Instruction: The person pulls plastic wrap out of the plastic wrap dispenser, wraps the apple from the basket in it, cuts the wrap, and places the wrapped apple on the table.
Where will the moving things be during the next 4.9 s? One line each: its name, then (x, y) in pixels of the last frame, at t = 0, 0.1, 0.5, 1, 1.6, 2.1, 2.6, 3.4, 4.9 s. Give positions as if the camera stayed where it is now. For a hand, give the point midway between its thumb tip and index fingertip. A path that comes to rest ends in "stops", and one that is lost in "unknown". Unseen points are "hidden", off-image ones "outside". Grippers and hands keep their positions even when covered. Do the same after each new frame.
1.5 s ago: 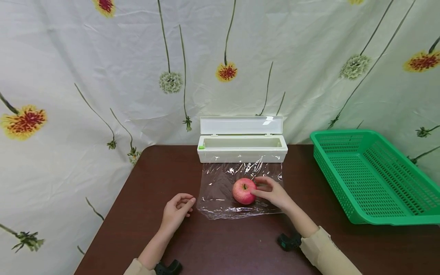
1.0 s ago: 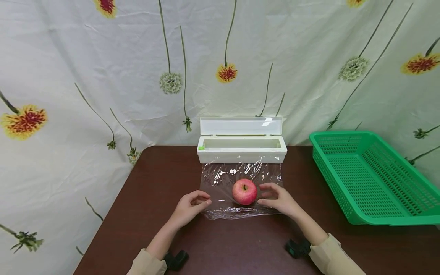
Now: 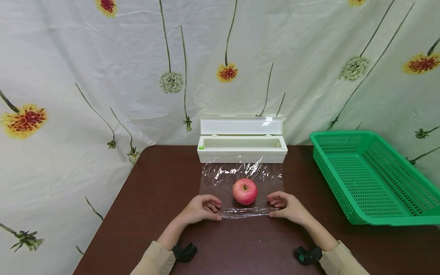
clear plastic wrap sheet: (241, 188) (241, 188) (242, 187) (242, 186) (241, 180) (242, 177) stops
left hand: (213, 210) (213, 211) (212, 211) (211, 211) (211, 196) (216, 185) (223, 184) stops
right hand: (259, 205) (259, 206) (259, 208) (260, 208) (259, 198) (253, 189) (250, 185) (248, 184) (248, 189)

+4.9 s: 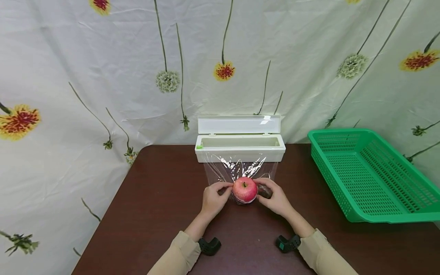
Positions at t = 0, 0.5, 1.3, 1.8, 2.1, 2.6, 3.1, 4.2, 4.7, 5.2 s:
left hand: (223, 185) (226, 188) (229, 189) (229, 189) (229, 188) (229, 188) (228, 187) (228, 187) (227, 182) (227, 177)

